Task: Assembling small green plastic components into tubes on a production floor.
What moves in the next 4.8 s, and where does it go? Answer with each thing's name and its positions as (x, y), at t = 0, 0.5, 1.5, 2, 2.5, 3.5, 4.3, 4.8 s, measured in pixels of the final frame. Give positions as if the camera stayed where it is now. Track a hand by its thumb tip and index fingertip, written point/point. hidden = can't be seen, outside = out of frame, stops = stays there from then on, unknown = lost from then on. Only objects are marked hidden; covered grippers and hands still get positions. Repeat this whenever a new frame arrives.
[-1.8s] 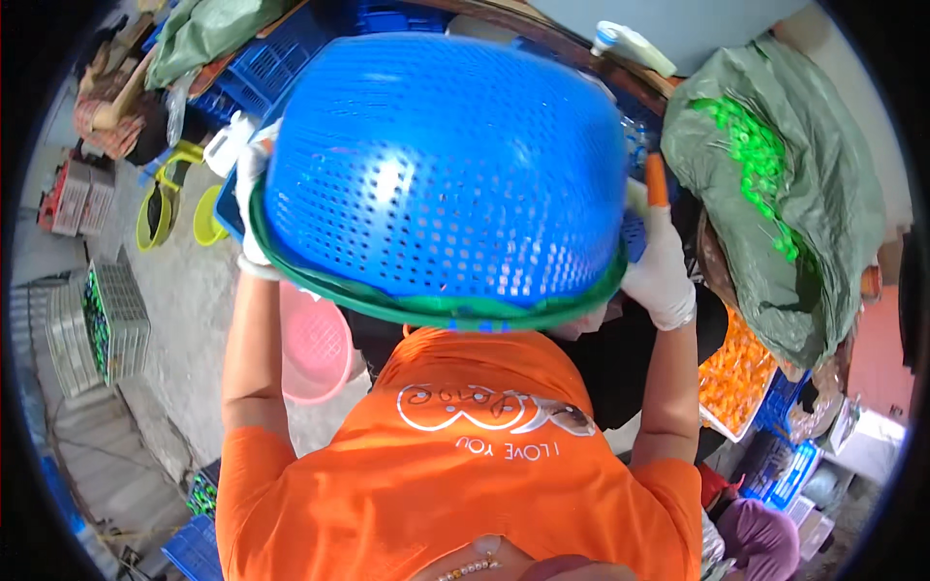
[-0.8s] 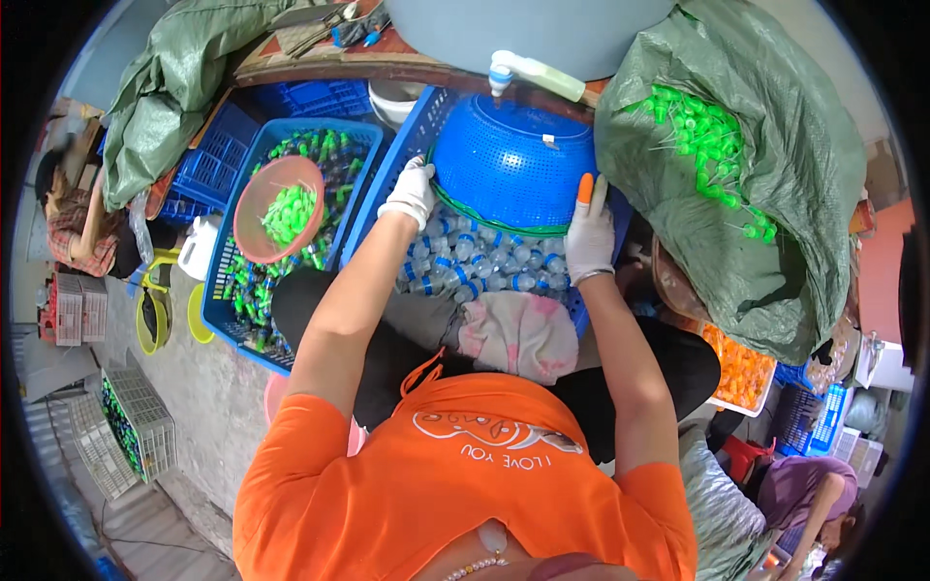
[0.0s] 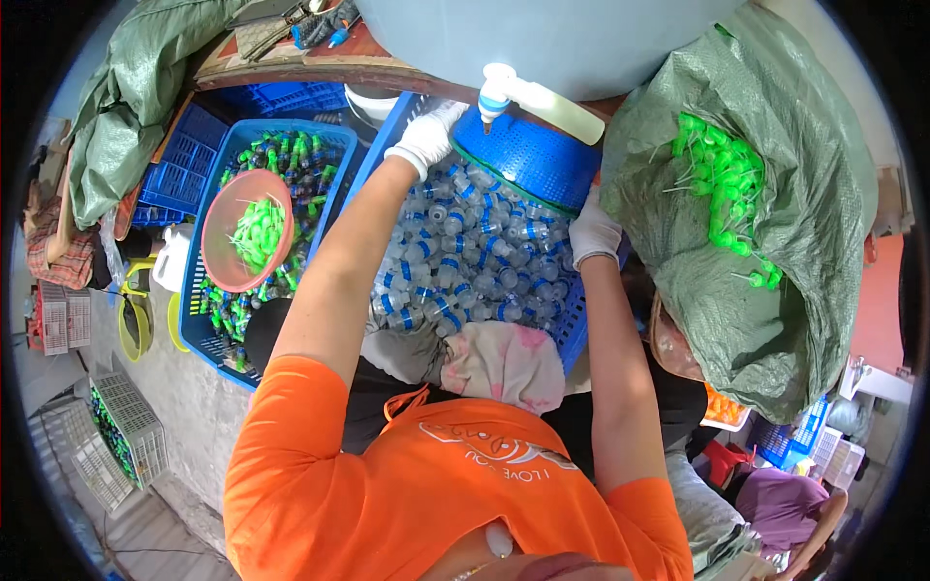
blue colander nested with green-rimmed basket: (529, 157) (520, 154) (486, 141) stops
pink bowl of green parts: (248, 229) (248, 229) (248, 229) (259, 216) (456, 270) (527, 275) (546, 319) (534, 270)
green woven sack of green parts: (741, 206) (741, 206) (741, 206) (741, 206) (741, 206) (841, 253) (791, 234) (760, 169)
left hand: (454, 132)/(470, 115) (438, 145)/(446, 134) (340, 194)/(334, 171) (230, 259)/(227, 249) (381, 273)/(385, 243) (476, 258)/(450, 221) (794, 94)/(802, 32) (476, 266)/(469, 237)
right hand: (580, 220)/(596, 183) (575, 213)/(589, 171) (581, 193)/(589, 171) (578, 270)/(586, 241) (588, 339)/(586, 319) unknown

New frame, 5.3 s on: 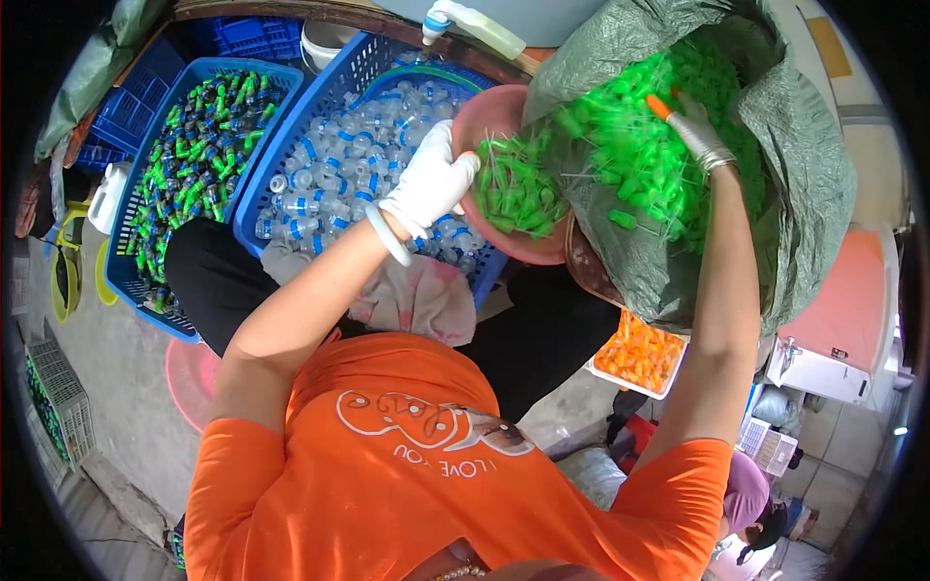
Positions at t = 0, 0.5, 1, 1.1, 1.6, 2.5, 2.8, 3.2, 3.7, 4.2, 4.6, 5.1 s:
pink bowl of green parts: (516, 174) (531, 175) (532, 177) (531, 176) (536, 174) (512, 163) (492, 168) (456, 179) (459, 199) (491, 222) stops
green woven sack of green parts: (690, 160) (687, 170) (681, 152) (685, 151) (688, 158) (612, 287) stops
left hand: (472, 159)/(471, 131) (497, 156)/(494, 135) (495, 163)/(493, 137) (494, 163)/(493, 136) (496, 159)/(487, 139) (459, 160)/(464, 134) (440, 170)/(445, 140) (410, 188)/(413, 156) (394, 199)/(402, 170) (359, 201)/(360, 165) (317, 263)/(336, 255) (327, 263)/(343, 261)
right hand: (652, 104)/(673, 90) (627, 134)/(640, 90) (712, 157)/(735, 139) (714, 153)/(732, 137) (668, 104)/(647, 85) (610, 87)/(633, 81) (536, 123)/(567, 101) (463, 207)/(468, 184) (479, 297)/(483, 279) (562, 347)/(559, 340) (491, 290)/(493, 295) (454, 307)/(455, 303)

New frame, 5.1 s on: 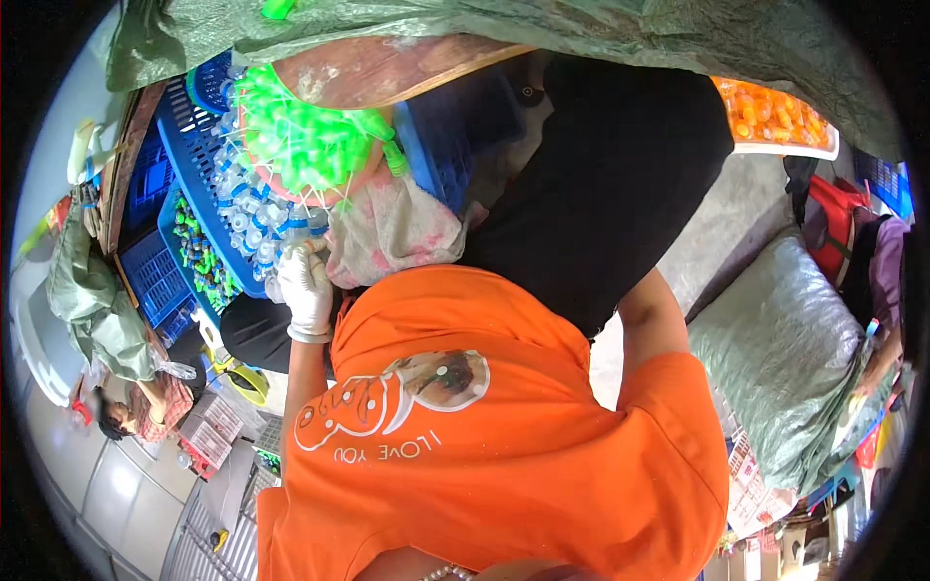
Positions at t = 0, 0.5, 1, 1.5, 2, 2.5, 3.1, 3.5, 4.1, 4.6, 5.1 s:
white tap lever: (81, 150) (81, 150) (81, 150) (81, 150) (81, 150) (81, 150) (81, 150) (81, 150) (81, 150) (81, 150) (103, 122)
green spray cap with tube: hidden hidden hidden hidden hidden hidden hidden hidden (293, 169) (148, 114) (135, 84)
left hand: (310, 257)/(316, 246) (319, 259)/(326, 252) (325, 253)/(332, 247) (328, 251)/(333, 251) (356, 248)/(356, 242) (356, 250)/(355, 242) (346, 237)/(346, 239) (307, 248)/(304, 240) (247, 148)/(235, 138) (178, 126)/(165, 110) (175, 117)/(163, 101)
right hand: (509, 153)/(511, 147) (519, 111)/(515, 101) (735, 272)/(731, 269) (389, 30)/(379, 8) (341, 125)/(307, 92) (271, 119)/(239, 76) (428, 88)/(431, 63) (523, 104)/(532, 83) (301, 183)/(286, 169) (157, 122)/(137, 113) (138, 91)/(126, 82)

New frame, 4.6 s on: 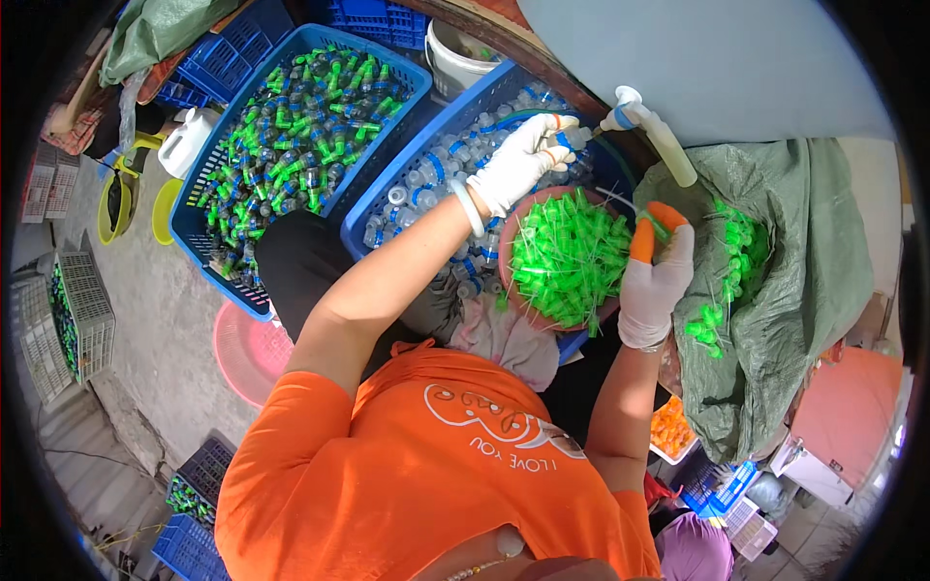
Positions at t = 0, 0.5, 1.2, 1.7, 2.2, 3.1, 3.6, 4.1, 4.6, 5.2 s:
small clear bottle with blue label: (568, 139) (576, 138) (577, 138) (564, 208) (555, 249) (288, 144) hidden hidden hidden hidden
small clear bottle with blue label: hidden hidden hidden hidden hidden hidden (531, 154) (579, 137) (578, 139) (581, 164)
green spray cap with tube: (655, 228) (670, 197) (668, 196) (602, 220) (587, 254) hidden hidden hidden hidden hidden
green spray cap with tube: hidden hidden hidden hidden hidden hidden (539, 200) (674, 190) (668, 193) (654, 192)
left hand: (568, 153)/(573, 124) (582, 156)/(588, 129) (577, 156)/(586, 130) (566, 230)/(581, 195) (554, 266)/(570, 238) (418, 165)/(422, 139) (524, 170)/(535, 145) (582, 152)/(587, 124) (579, 154)/(584, 129) (578, 183)/(584, 162)
right hand: (642, 225)/(654, 205) (661, 195)/(669, 175) (660, 197)/(671, 175) (594, 219)/(605, 211) (575, 254)/(578, 250) (481, 191)/(482, 182) (538, 214)/(539, 189) (665, 185)/(678, 167) (654, 188)/(665, 169) (642, 188)/(663, 173)

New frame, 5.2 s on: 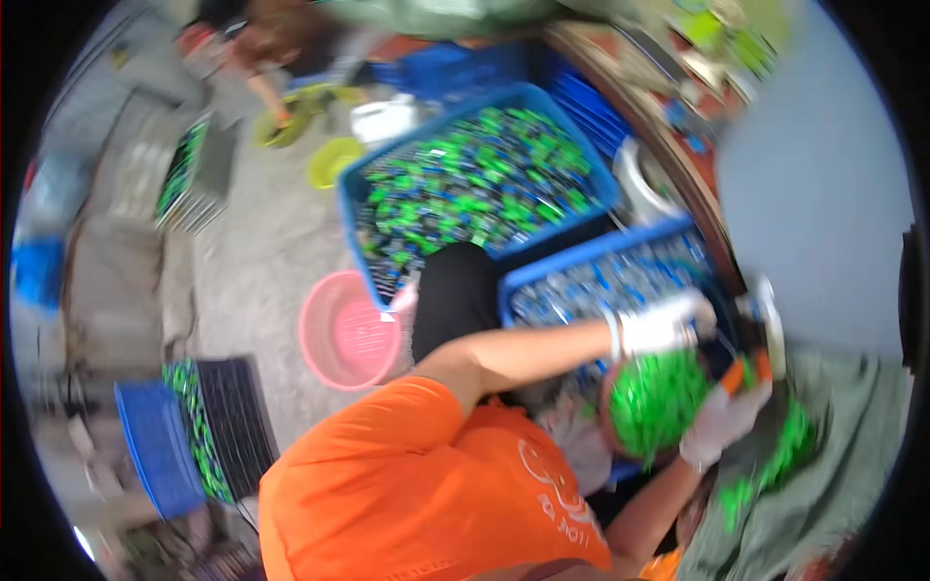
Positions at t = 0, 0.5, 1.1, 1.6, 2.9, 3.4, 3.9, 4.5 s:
small clear bottle with blue label: (706, 328) (686, 346) (658, 390) (641, 386) hidden hidden hidden hidden
small clear bottle with blue label: hidden hidden hidden hidden hidden (693, 304) (713, 305) (711, 306)
green spray cap with tube: (748, 372) (732, 381) (682, 399) (661, 401) hidden hidden hidden hidden
green spray cap with tube: hidden hidden hidden hidden hidden (704, 392) (762, 382) (760, 378)
left hand: (698, 342)/(709, 327) (680, 364)/(697, 345) (647, 398)/(672, 380) (634, 399)/(653, 382) (599, 297)/(607, 272) (684, 317)/(702, 297) (709, 319)/(720, 295) (709, 321)/(718, 298)
right hand: (741, 366)/(761, 359) (726, 372)/(738, 364) (673, 390)/(677, 389) (652, 402)/(657, 394) (659, 382)/(671, 370) (694, 388)/(705, 380) (757, 373)/(769, 358) (755, 371)/(767, 355)

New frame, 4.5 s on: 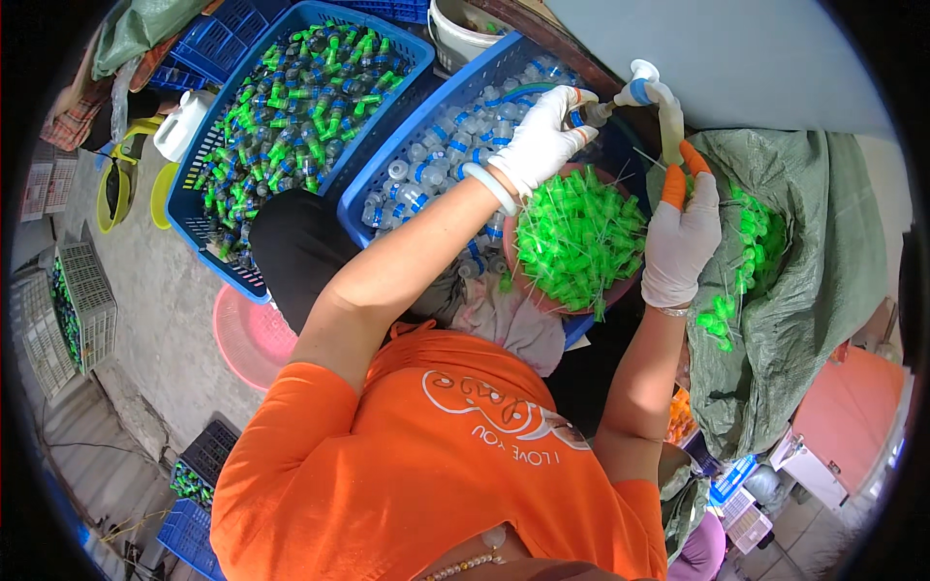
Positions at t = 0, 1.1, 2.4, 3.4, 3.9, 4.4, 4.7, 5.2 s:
small clear bottle with blue label: (589, 115) (562, 221) hidden hidden hidden hidden hidden hidden
small clear bottle with blue label: hidden hidden hidden (589, 112) (587, 112) (585, 174) (592, 229) (542, 256)
green spray cap with tube: (687, 177) (592, 233) hidden hidden hidden hidden hidden hidden
green spray cap with tube: hidden hidden hidden (683, 180) (682, 180) (642, 193) (623, 228) (569, 267)
left hand: (593, 132)/(593, 104) (563, 243)/(572, 216) (507, 152)/(511, 134) (595, 130)/(603, 100) (590, 129)/(597, 102) (585, 194)/(602, 165) (586, 238)/(605, 207) (538, 275)/(554, 254)
right hand: (677, 171)/(685, 148) (585, 238)/(588, 223) (595, 218)/(603, 198) (668, 179)/(681, 156) (672, 179)/(686, 152) (632, 190)/(642, 176) (606, 221)/(611, 217) (565, 272)/(574, 257)

